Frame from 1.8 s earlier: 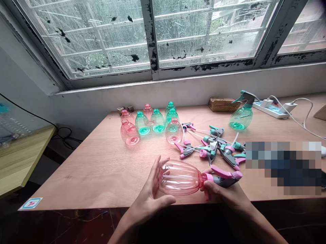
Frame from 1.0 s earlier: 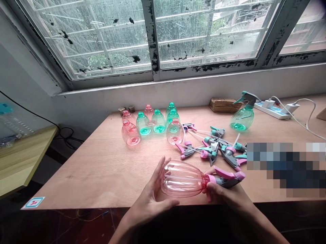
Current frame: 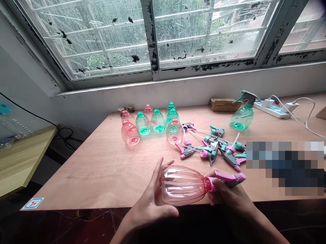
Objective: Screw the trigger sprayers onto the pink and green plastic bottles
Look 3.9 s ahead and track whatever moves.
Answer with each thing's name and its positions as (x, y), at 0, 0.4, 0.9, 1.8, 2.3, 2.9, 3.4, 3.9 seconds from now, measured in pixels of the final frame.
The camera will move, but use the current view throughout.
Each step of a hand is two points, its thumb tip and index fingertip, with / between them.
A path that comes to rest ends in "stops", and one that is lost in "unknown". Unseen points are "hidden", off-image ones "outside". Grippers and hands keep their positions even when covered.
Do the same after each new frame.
pink plastic bottle: (184, 186) (185, 186) (184, 184) (176, 204) (176, 194) (206, 168) (253, 130) (252, 123)
pink and grey trigger sprayer: (227, 180) (226, 177) (226, 180) (231, 208) (221, 186) (240, 159) (261, 107) (262, 103)
left hand: (178, 214)/(163, 159) (182, 216)/(169, 164) (174, 201)/(168, 163) (161, 202)/(166, 182) (160, 180)/(165, 174) (183, 195)/(179, 170) (185, 198)/(187, 183) (186, 199)/(190, 184)
right hand: (210, 178)/(208, 185) (211, 173)/(215, 193) (209, 176)/(206, 181) (202, 191)/(202, 200) (206, 186)/(201, 190) (219, 170)/(221, 153) (252, 122)/(263, 118) (245, 125)/(268, 113)

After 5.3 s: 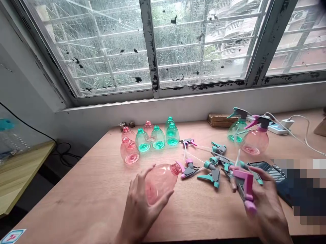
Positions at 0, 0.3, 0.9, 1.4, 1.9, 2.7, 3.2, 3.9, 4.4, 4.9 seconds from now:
pink plastic bottle: (161, 182) (165, 190) (165, 193) (168, 198) (180, 208) (178, 204) (182, 204) (181, 208) stops
pink and grey trigger sprayer: (244, 186) (237, 186) (253, 190) (269, 194) (229, 202) (223, 203) (229, 203) (229, 203) stops
left hand: (167, 189)/(155, 166) (172, 203)/(159, 175) (168, 210)/(153, 182) (169, 218)/(157, 183) (181, 237)/(167, 185) (176, 232)/(161, 179) (175, 228)/(162, 179) (178, 240)/(159, 179) stops
right hand: (246, 181)/(246, 168) (247, 185)/(227, 172) unknown

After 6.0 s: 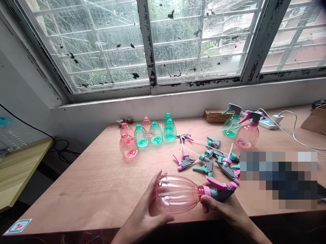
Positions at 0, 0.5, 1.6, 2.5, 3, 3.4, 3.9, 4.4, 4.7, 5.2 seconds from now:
right hand: (201, 194)/(200, 192) (202, 192)/(200, 187) (202, 192)/(198, 192) (202, 192)/(198, 192) (201, 193)/(199, 194) (202, 192)/(200, 192) (202, 193)/(201, 199) (201, 194)/(201, 200) (203, 192)/(199, 191) (202, 191)/(200, 194)

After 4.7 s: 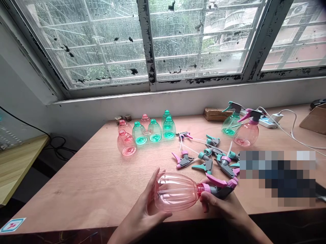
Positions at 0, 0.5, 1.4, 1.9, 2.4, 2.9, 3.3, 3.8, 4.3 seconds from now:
left hand: (169, 214)/(157, 170) (169, 218)/(158, 170) (168, 213)/(157, 170) (170, 217)/(157, 170) (169, 220)/(157, 171) (169, 221)/(157, 170) (169, 218)/(157, 170) stops

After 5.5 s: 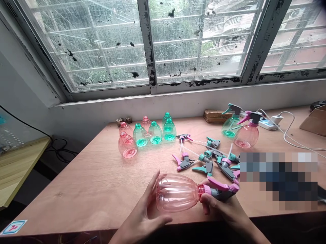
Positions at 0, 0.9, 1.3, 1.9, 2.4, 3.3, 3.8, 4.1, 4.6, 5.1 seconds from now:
left hand: (169, 217)/(158, 172) (169, 216)/(158, 172) (169, 216)/(159, 173) (169, 218)/(157, 172) (170, 221)/(157, 172) (169, 222)/(158, 173) (169, 227)/(158, 173) (170, 223)/(159, 173) stops

